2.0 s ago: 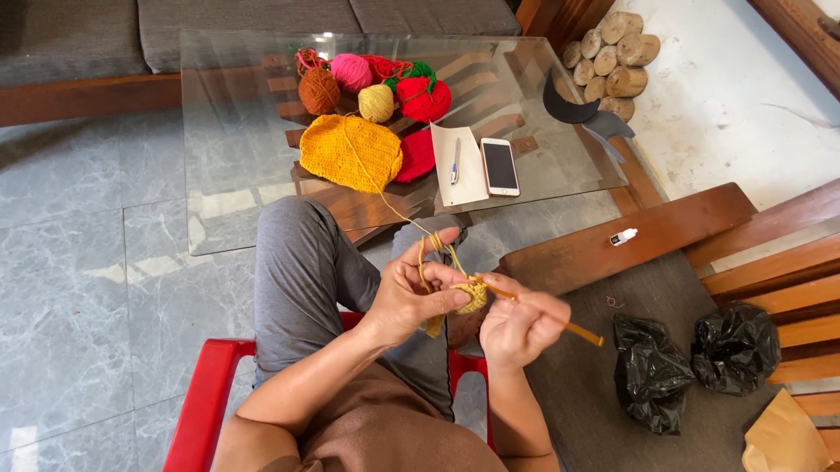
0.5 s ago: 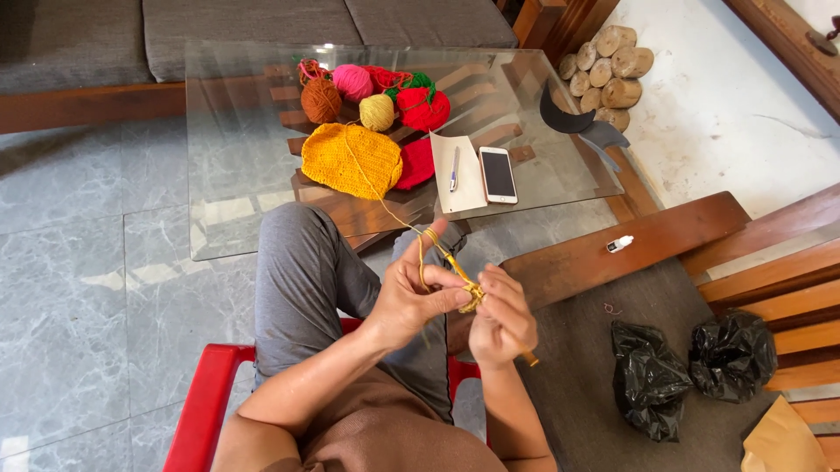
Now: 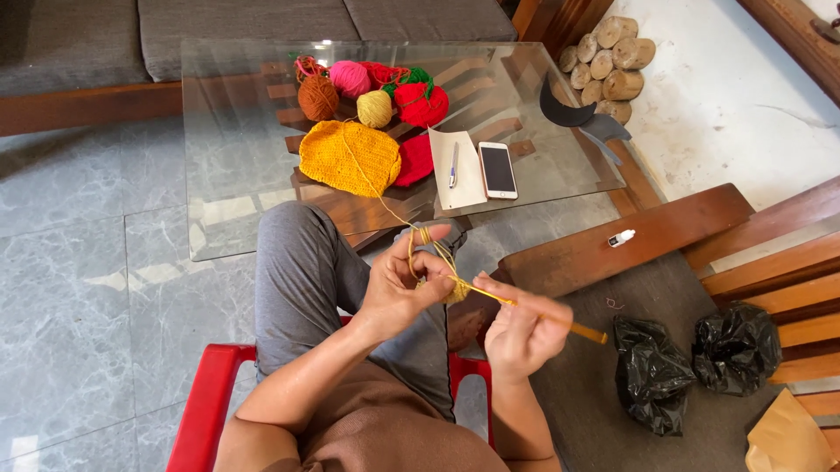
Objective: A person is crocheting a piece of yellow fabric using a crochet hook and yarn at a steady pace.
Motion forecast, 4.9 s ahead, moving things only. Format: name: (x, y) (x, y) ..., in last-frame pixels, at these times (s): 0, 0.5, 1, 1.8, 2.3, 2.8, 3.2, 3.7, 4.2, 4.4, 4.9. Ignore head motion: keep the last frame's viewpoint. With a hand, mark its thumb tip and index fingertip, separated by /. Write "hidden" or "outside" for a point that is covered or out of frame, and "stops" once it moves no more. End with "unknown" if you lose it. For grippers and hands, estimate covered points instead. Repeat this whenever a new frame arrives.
orange crochet hook: (532, 308) (513, 308) (520, 313) (511, 297) (539, 296) (541, 309) (541, 318) (526, 332) (530, 327) (537, 328) (543, 327)
small yellow crochet piece: (455, 291) (464, 293) (462, 301) (475, 294) (490, 334) (487, 333) (489, 343) (494, 321) (471, 307) (466, 304) (452, 310)
left hand: (458, 286)/(446, 225) (482, 300)/(465, 235) (467, 294)/(441, 216) (478, 306)/(459, 238) (431, 289)/(428, 310) (462, 297)/(457, 209) (459, 277)/(441, 294) (503, 314)/(485, 229) (478, 306)/(472, 227) (472, 298)/(470, 230) (464, 293)/(476, 249)
right hand: (530, 306)/(522, 300) (493, 297)/(499, 296) (506, 307)/(504, 301) (509, 293)/(507, 292) (552, 295)/(543, 295) (544, 311)/(538, 308) (549, 319)/(540, 314) (516, 316)/(524, 319) (517, 321)/(517, 315) (527, 325)/(528, 320) (532, 325)/(536, 319)

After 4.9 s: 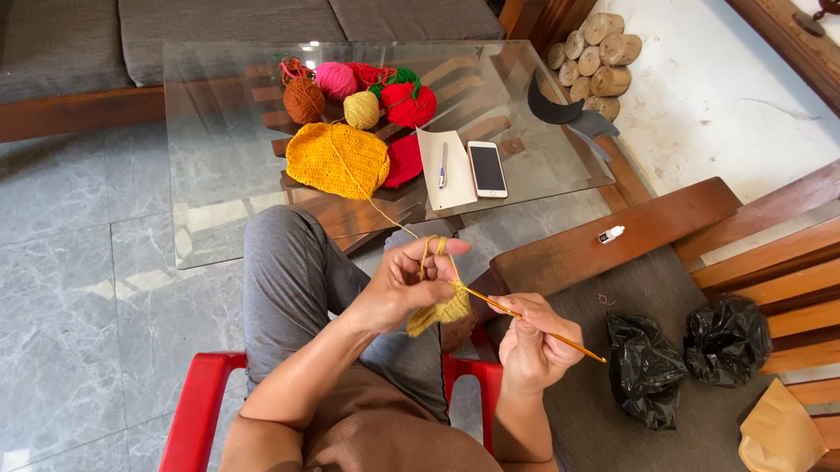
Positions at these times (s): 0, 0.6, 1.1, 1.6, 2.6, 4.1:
orange crochet hook: (535, 324) (529, 318) (535, 293) (531, 292) (506, 311) (533, 300)
small yellow crochet piece: (444, 309) (433, 313) (466, 323) (471, 334) (488, 288) (455, 297)
left hand: (455, 292)/(467, 247) (449, 295)/(464, 249) (469, 301)/(472, 264) (431, 312)/(452, 273) (483, 300)/(462, 235) (464, 297)/(467, 258)
right hand: (524, 322)/(528, 316) (525, 314)/(523, 313) (541, 295)/(537, 292) (537, 291)/(532, 290) (495, 303)/(503, 306) (533, 301)/(532, 296)

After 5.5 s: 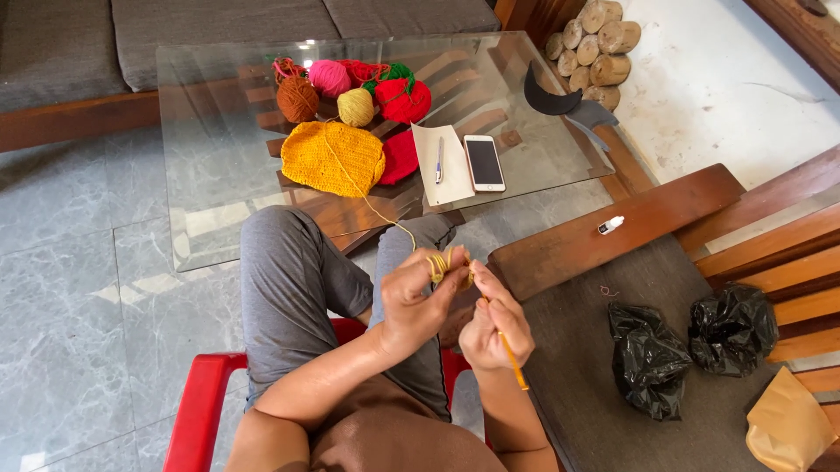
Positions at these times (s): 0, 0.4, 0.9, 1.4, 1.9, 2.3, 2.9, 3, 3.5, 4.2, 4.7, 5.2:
orange crochet hook: (500, 334) (485, 305) (505, 318) (533, 302) (514, 278) (522, 285) (513, 297) (514, 300) (493, 302) (524, 316) (521, 308) (505, 309)
small yellow crochet piece: (467, 278) (470, 278) (459, 282) (443, 305) (461, 304) (486, 353) (477, 304) (478, 302) (475, 288) (454, 292) (455, 283) (452, 299)
left hand: (469, 268)/(463, 255) (477, 271)/(456, 225) (472, 273)/(457, 234) (458, 283)/(458, 256) (472, 288)/(463, 254) (427, 264)/(430, 280) (487, 293)/(431, 201) (487, 296)/(429, 201) (481, 296)/(426, 201) (460, 279)/(426, 198) (477, 294)/(452, 219) (483, 299)/(449, 216)
right hand: (484, 303)/(496, 307) (474, 293)/(486, 299) (494, 308)/(501, 302) (523, 299)/(523, 296) (508, 277)/(507, 277) (526, 282)/(521, 285) (501, 290)/(508, 290) (499, 291)/(507, 291) (480, 294)/(488, 296) (513, 308)/(518, 305) (510, 301)/(510, 298) (488, 299)/(496, 300)

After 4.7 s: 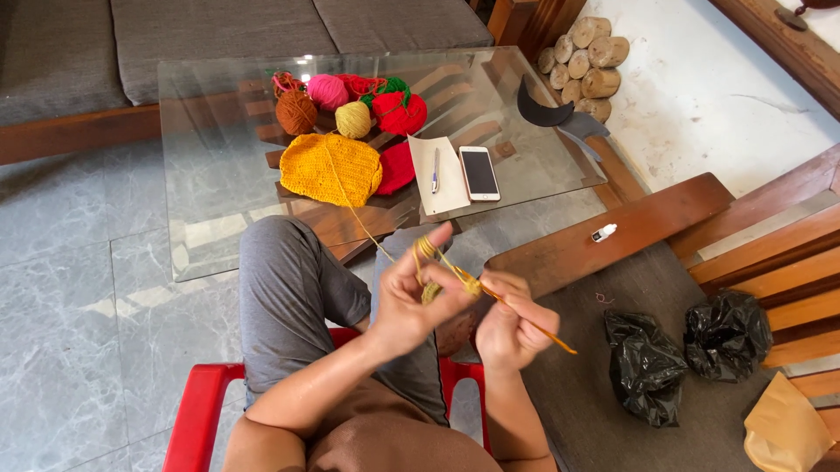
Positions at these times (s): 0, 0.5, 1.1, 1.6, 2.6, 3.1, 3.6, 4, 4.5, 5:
orange crochet hook: (518, 312) (502, 313) (524, 313) (530, 323) (510, 298) (524, 289) (541, 308) (536, 321) (528, 326) (508, 357)
small yellow crochet piece: (453, 288) (450, 304) (455, 308) (450, 299) (468, 292) (471, 335) (485, 353) (479, 359) (479, 333) (475, 326)
left hand: (474, 299)/(449, 226) (480, 304)/(447, 223) (462, 287)/(438, 219) (454, 285)/(446, 233) (480, 304)/(464, 239) (444, 288)/(426, 297) (447, 301)/(422, 292) (423, 281)/(441, 302) (466, 328)/(413, 197) (459, 269)/(436, 219)
right hand: (507, 306)/(507, 303) (485, 303)/(493, 305) (512, 307)/(513, 302) (522, 317)/(520, 314) (504, 293)/(502, 293) (528, 288)/(524, 287) (543, 303)/(540, 302) (527, 322)/(530, 318) (515, 314)/(523, 312) (497, 339)/(509, 344)

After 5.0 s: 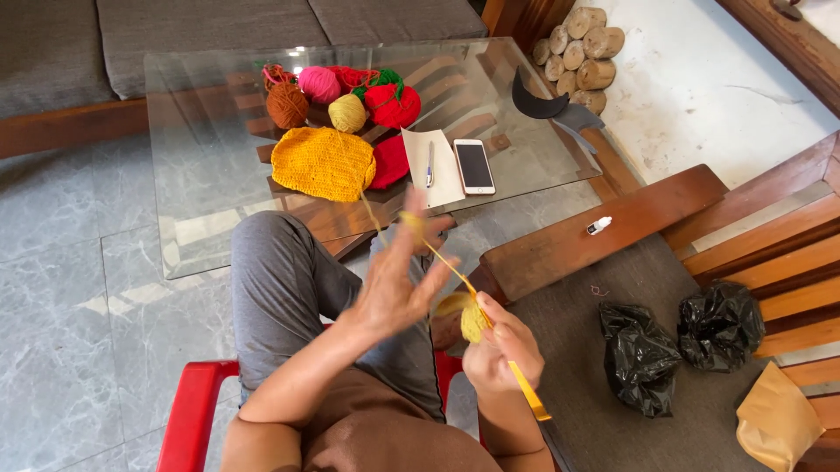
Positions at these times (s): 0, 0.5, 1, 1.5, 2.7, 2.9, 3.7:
orange crochet hook: (505, 351) (513, 334) (507, 318) (524, 329) (513, 270) (517, 275) (528, 285)
small yellow crochet piece: (472, 320) (477, 321) (449, 315) (429, 310) (446, 323) (443, 297) (477, 298)
left hand: (456, 263)/(433, 213) (480, 320)/(464, 222) (463, 295)/(450, 219) (446, 293)/(459, 245) (467, 283)/(453, 227) (470, 288)/(447, 225) (472, 276)/(469, 251)
right hand: (495, 334)/(507, 338) (498, 319)/(510, 319) (495, 313)/(502, 309) (513, 323)/(520, 320) (520, 270)/(513, 270) (514, 276)/(512, 273) (538, 290)/(535, 284)

